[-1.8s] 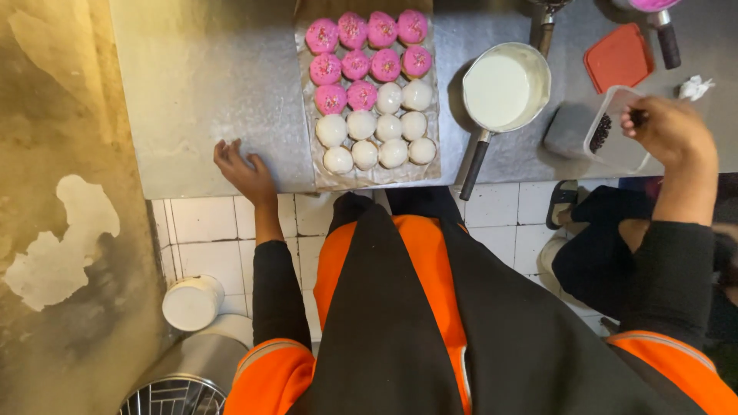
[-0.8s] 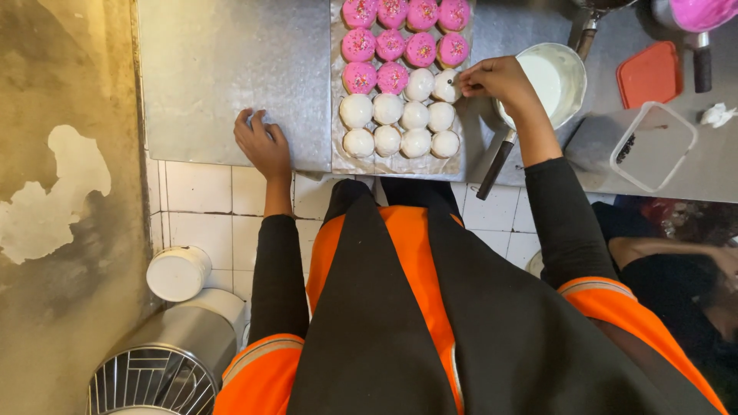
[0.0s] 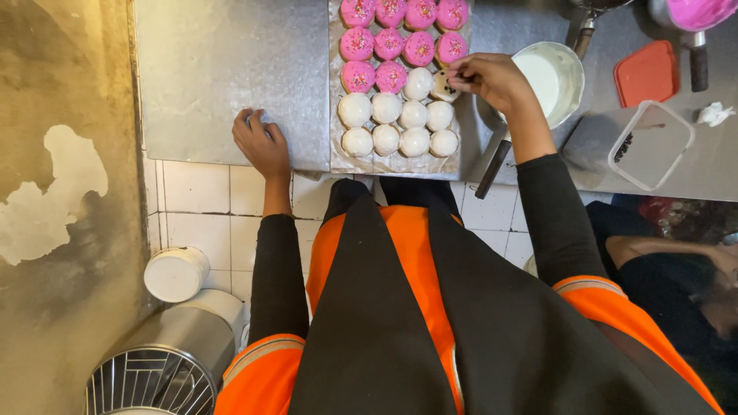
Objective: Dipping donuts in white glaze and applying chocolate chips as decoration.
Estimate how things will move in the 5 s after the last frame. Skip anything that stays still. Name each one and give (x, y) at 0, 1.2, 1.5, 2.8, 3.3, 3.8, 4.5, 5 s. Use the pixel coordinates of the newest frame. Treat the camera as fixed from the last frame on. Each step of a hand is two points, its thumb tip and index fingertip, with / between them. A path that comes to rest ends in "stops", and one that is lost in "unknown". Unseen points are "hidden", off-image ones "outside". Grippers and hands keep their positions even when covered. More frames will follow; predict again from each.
pinch of chocolate chips: (459, 78) (431, 84) (425, 100) hidden hidden hidden hidden hidden
pinch of chocolate chips: hidden hidden hidden hidden (613, 146) (641, 126) (468, 113) (460, 112)
right hand: (468, 64)/(455, 65) (436, 79)/(432, 77) (428, 99)/(424, 96) (645, 131)/(652, 124) (612, 134)/(614, 128) (648, 104)/(639, 112) (473, 97)/(462, 104) (464, 109)/(454, 106)

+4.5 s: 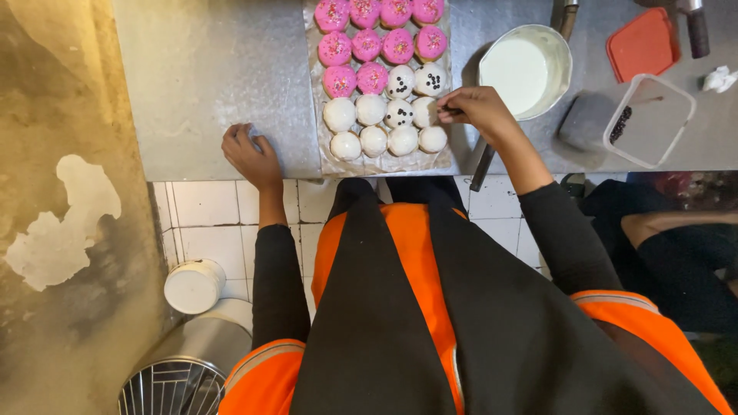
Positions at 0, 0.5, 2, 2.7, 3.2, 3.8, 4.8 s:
pinch of chocolate chips: (450, 111) (442, 111) (444, 136) (444, 135) (436, 131) (415, 135) (382, 131)
right hand: (453, 95)/(443, 102) (445, 107)/(437, 105) (448, 140)/(443, 132) (448, 134)/(443, 131) (442, 127)/(430, 127) (415, 144)/(411, 133) (387, 136)/(379, 130)

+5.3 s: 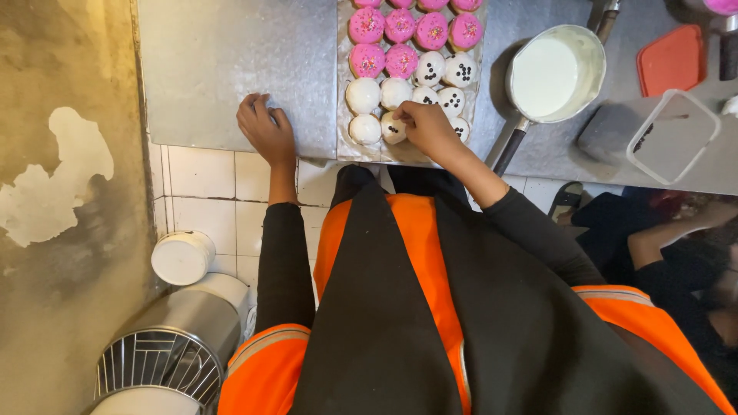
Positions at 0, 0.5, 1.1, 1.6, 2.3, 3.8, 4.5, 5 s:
pinch of chocolate chips: hidden hidden hidden (655, 128) (455, 87) (393, 85) (374, 88) (370, 90)
right hand: (409, 125)/(396, 118) (587, 100)/(587, 86) (635, 118)/(635, 115) (658, 109)/(653, 116) (472, 82)/(452, 81) (398, 79)/(386, 80) (376, 95)/(370, 85) (370, 92)/(367, 90)

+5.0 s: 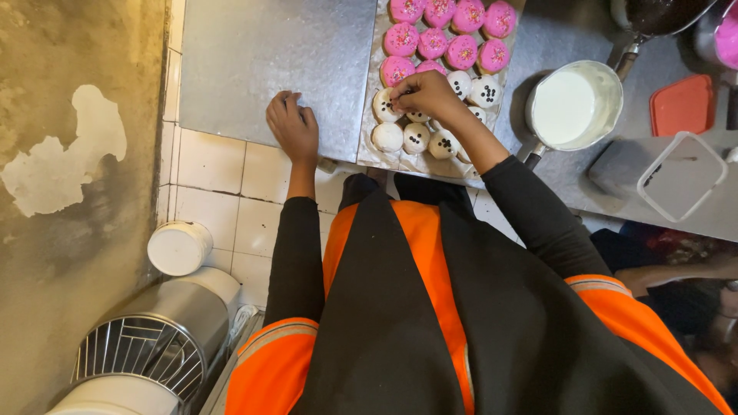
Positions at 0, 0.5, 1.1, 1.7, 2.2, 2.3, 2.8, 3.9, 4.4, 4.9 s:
pinch of chocolate chips: (397, 99) (443, 99) (444, 97) (405, 126) (401, 131) (402, 131) (395, 126) (402, 130) (395, 135) (397, 135)
right hand: (397, 102)/(394, 99) (447, 99)/(438, 94) (447, 99)/(441, 96) (403, 135)/(398, 128) (400, 136)/(394, 130) (400, 136)/(395, 130) (394, 131)/(388, 127) (404, 136)/(400, 129) (395, 142)/(392, 136) (402, 141)/(396, 135)

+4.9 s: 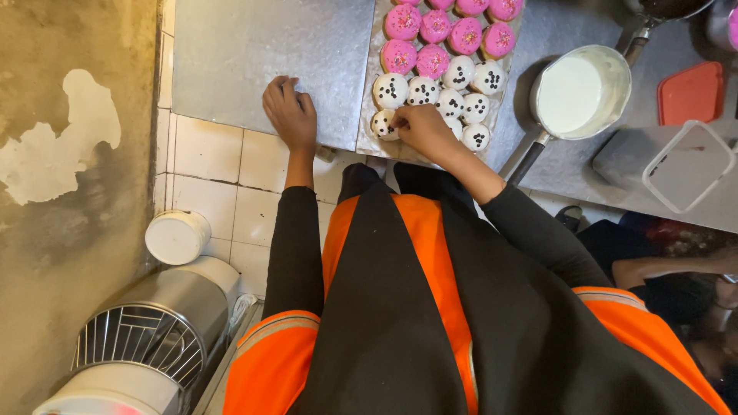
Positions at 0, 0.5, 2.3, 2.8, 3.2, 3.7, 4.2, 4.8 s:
pinch of chocolate chips: (397, 123) (418, 103) hidden hidden hidden hidden hidden hidden
pinch of chocolate chips: hidden hidden hidden hidden hidden (660, 159) (667, 163) (493, 122)
left hand: (298, 95)/(297, 82) (297, 95)/(296, 82) (404, 147)/(398, 127) (395, 147)/(367, 108) (383, 144)/(376, 127) (384, 143)/(377, 128) (384, 142)/(380, 129) (384, 136)/(380, 126)
right hand: (402, 130)/(395, 124) (421, 110)/(418, 104) unknown

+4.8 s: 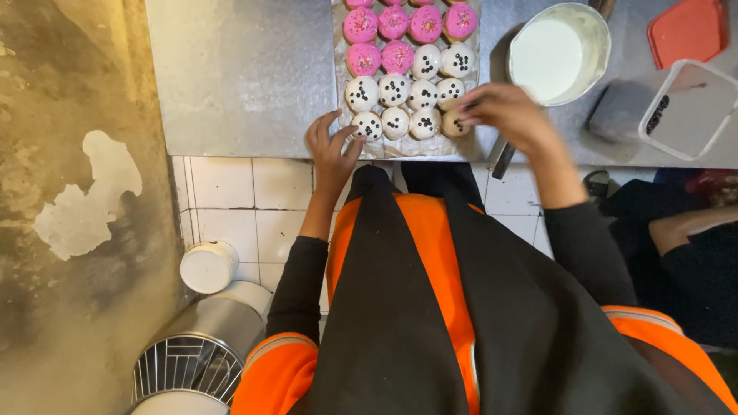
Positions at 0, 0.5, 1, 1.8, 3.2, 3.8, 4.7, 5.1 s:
pinch of chocolate chips: (467, 107) (414, 116) (416, 114) (426, 95) (448, 105) (455, 53) (429, 45) (473, 42)
left hand: (363, 139)/(355, 130) (352, 140)/(351, 132) stops
right hand: (478, 106)/(466, 102) (405, 127)/(403, 120) (408, 123)/(404, 115) (424, 102)/(418, 98) (445, 114)/(442, 104) (453, 54)/(447, 49) (426, 52)/(424, 46) (465, 51)/(465, 41)

